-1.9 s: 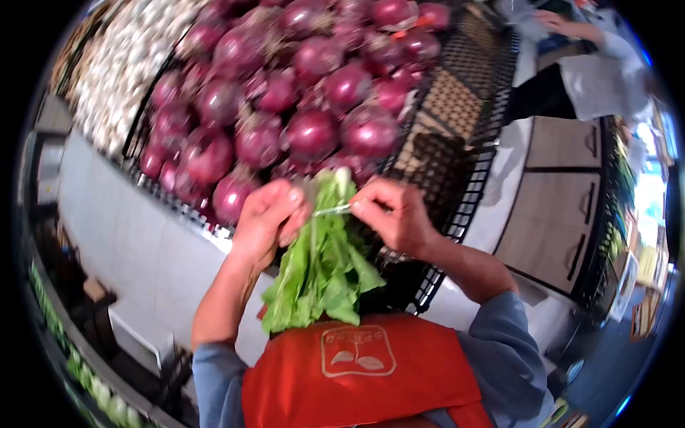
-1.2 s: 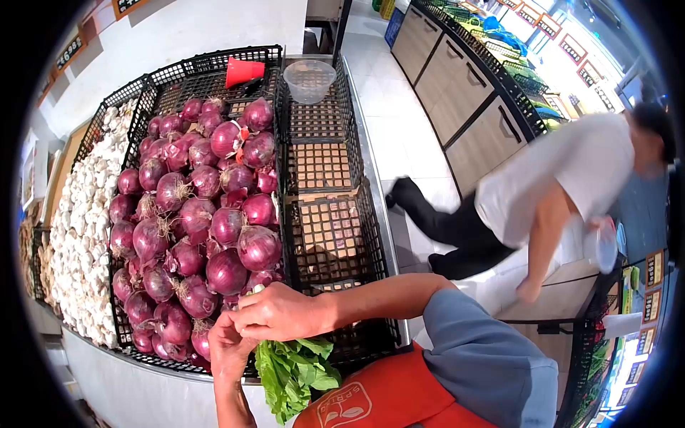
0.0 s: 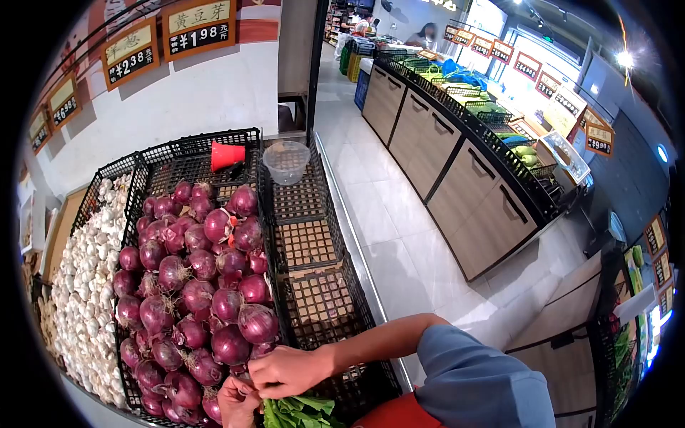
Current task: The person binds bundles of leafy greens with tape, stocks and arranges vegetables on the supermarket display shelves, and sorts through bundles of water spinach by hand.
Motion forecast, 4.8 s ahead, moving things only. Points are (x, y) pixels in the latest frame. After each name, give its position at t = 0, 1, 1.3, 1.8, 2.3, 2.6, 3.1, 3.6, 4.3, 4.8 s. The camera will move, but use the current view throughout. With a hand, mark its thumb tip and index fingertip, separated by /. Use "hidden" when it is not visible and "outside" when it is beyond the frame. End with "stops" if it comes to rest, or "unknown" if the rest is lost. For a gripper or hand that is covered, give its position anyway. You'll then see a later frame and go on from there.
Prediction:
taped bok choy bundle: (294, 411) (290, 404) (292, 403) (288, 404) (290, 413) (288, 427) outside hidden hidden hidden
left hand: (259, 389)/(250, 394) (253, 387)/(249, 388) (256, 386)/(250, 391) (257, 410)/(253, 405) (266, 405)/(254, 393) (268, 427)/(247, 406) outside unknown
right hand: (264, 388)/(267, 383) (262, 381)/(262, 374) (262, 381)/(262, 374) (261, 377)/(258, 370) (287, 393)/(280, 373) (295, 416)/(277, 385) (333, 427)/(301, 418) unknown

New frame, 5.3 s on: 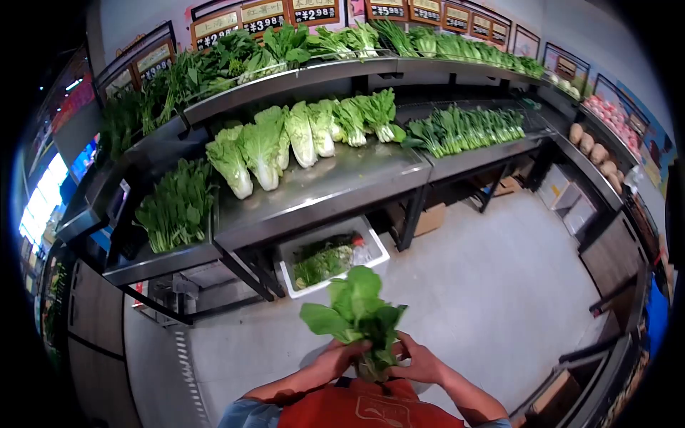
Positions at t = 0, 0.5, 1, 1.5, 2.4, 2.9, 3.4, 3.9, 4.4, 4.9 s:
taped bok choy bundle: (359, 321) (299, 188) (308, 121) (325, 80) (334, 39) stops
pale green bok choy bundle: (334, 44) (334, 44) (334, 44) (351, 20) (360, 27) (342, 35) (352, 37) stops
large-leafed bok choy bundle: (287, 48) (287, 48) (287, 48) (287, 48) (287, 48) (287, 48) (295, 46) (307, 43) (314, 46) (306, 50)
leafy bok choy bundle: hidden (270, 56) (270, 56) (270, 56) (270, 56) (270, 56) (275, 53) (285, 45) (292, 48) (290, 46)
left hand: (366, 345)/(370, 335) (307, 209)/(303, 205) (324, 130)/(317, 138) (337, 90)/(325, 99) (335, 37)/(323, 47) (291, 40)/(288, 42) (276, 60)/(265, 62) (293, 58)/(279, 50) (302, 53)/(278, 52) (295, 53)/(274, 51)
right hand: (387, 372)/(392, 338) (383, 143)/(378, 137) (341, 44)/(345, 30) (337, 43)/(341, 31) (346, 36)/(354, 30) (346, 38)/(353, 29) (300, 56)/(302, 55) (307, 41)/(311, 46) stops

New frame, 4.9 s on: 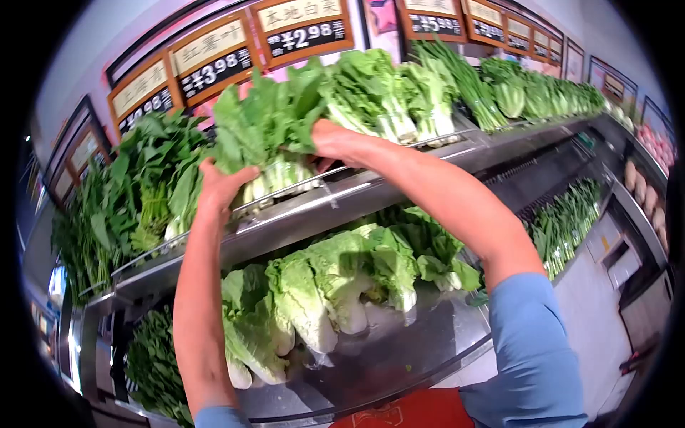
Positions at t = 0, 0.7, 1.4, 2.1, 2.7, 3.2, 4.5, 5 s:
large-leafed bok choy bundle: (291, 128) (289, 141) (275, 136) stops
leafy bok choy bundle: (246, 144) (239, 144) (251, 154) (225, 151) stops
small bok choy bundle: (185, 198) (185, 198) (185, 198) (185, 198) (175, 209) (169, 210) (119, 248) (119, 248)
sweet potato leaf bundle: (163, 166) (163, 166) (163, 166) (163, 166) (163, 166) (163, 166) (147, 181) (145, 186)
sweet potato leaf bundle: (134, 209) (134, 209) (134, 209) (134, 209) (132, 215) (133, 209) (98, 217) (102, 225)
left hand: (257, 170)/(216, 158) (254, 170)/(209, 145) (220, 179)/(191, 162) (110, 261)/(112, 265) (136, 235)/(117, 231) (135, 218)/(108, 219) (117, 231)/(114, 236) (96, 223)/(96, 225)
right hand: (283, 145)/(289, 141) (290, 134)/(304, 150) (309, 91)/(311, 83) (151, 206)/(193, 198) (169, 201)/(198, 208) (171, 205)/(202, 189) (154, 223)/(162, 189) (152, 219)/(159, 183)

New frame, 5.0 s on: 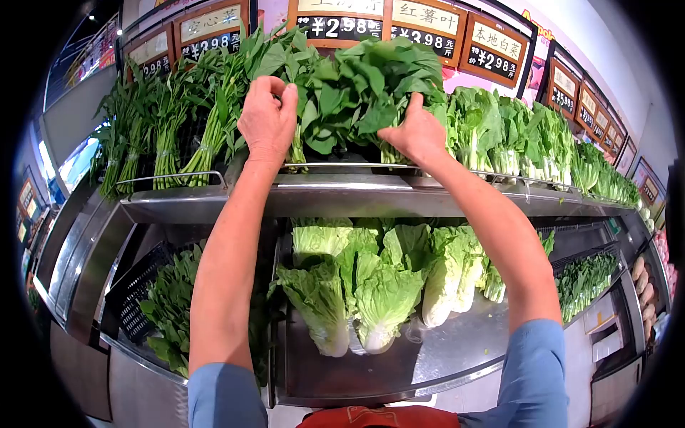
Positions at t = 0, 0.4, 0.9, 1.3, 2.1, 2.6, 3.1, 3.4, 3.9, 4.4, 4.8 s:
sweet potato leaf bundle: (385, 96) (391, 74) (369, 101) (372, 98) (382, 100) (377, 98) (379, 101) (380, 102) (377, 101) (370, 107) (368, 103)
left hand: (291, 87)/(279, 90) (272, 86)/(247, 86) (293, 93)/(264, 90) (297, 87)/(272, 74) (348, 120)/(360, 108) (348, 117)/(362, 74) (346, 119)/(364, 93) (346, 119)/(363, 95) (345, 119)/(361, 95) (344, 119)/(357, 96) (344, 118)/(354, 95)
right hand: (382, 134)/(415, 107) (394, 87)/(433, 74) (358, 138)/(392, 108) (407, 93)/(413, 86) (404, 63)/(405, 54) (394, 74)/(395, 69) (397, 100)/(396, 96) (399, 103)/(399, 101) (398, 100)/(398, 96) (357, 60)/(360, 52) (377, 44)/(378, 44)

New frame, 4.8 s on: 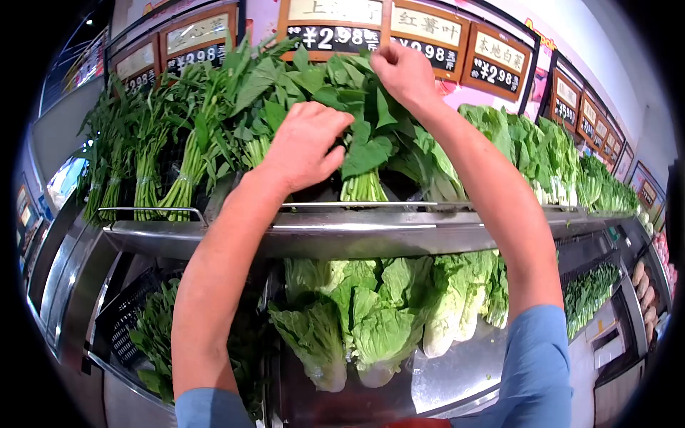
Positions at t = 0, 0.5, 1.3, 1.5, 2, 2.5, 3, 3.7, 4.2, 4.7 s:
sweet potato leaf bundle: (366, 128) (377, 133) (382, 120) stops
sweet potato leaf bundle: (262, 112) (299, 125) (296, 107) (299, 106) (294, 109) (297, 118) (276, 121) (273, 128) stops
water spinach bundle: (195, 155) (195, 155) (195, 155) (195, 155) (195, 155) (195, 155) (195, 155) (195, 155) (190, 150) (165, 133)
water spinach bundle: (148, 164) (148, 164) (148, 164) (148, 164) (148, 164) (148, 164) (148, 164) (148, 164) (149, 156) (138, 139)
left hand: (337, 147)/(349, 120) (319, 105)/(301, 76) (325, 118)/(288, 92) (322, 113)/(286, 90) (315, 110)/(281, 88) (332, 125)/(297, 107) (327, 119)/(291, 99) (123, 174)/(116, 179) (157, 169)/(138, 160) (146, 160)/(134, 152)
right hand: (376, 57)/(377, 57) (390, 171)/(402, 173) (378, 180)/(397, 186) (488, 176)/(485, 181) (509, 176)/(528, 181) (501, 174)/(518, 161) (507, 232)/(507, 228) (344, 345)/(346, 340) (171, 160)/(217, 163) (150, 160)/(176, 150)

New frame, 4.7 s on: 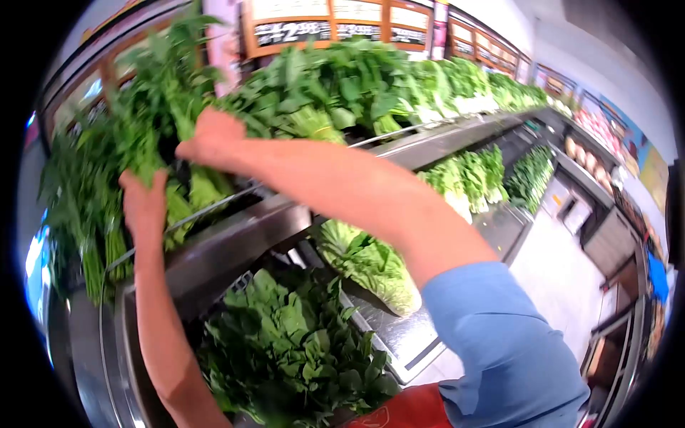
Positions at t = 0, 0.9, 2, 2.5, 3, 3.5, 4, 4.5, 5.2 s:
water spinach bundle: (198, 123) (215, 124) (220, 140) (204, 129) (208, 138) stops
water spinach bundle: (144, 150) (156, 167) (163, 177) (169, 173) (179, 172) stops
water spinach bundle: (112, 209) (112, 209) (112, 209) (112, 209) (112, 209) (113, 207) (126, 196) (132, 195) (132, 195)
water spinach bundle: (84, 225) (84, 225) (84, 225) (84, 225) (70, 206) (80, 205) (86, 199) (92, 186) (94, 210)
left hand: (161, 172)/(134, 175) (157, 174)/(133, 175) (171, 176)/(140, 174) (193, 177)/(164, 163) (96, 200)/(64, 220) (109, 206)/(73, 235) (116, 200)/(84, 221) (119, 188)/(88, 205) (102, 216)/(90, 216)
right hand: (186, 157)/(212, 140) (197, 138)/(203, 144) (201, 148)/(226, 137) (208, 148)/(238, 134) (229, 175)/(231, 137) (229, 177)/(231, 151) (229, 178)/(231, 161) stops

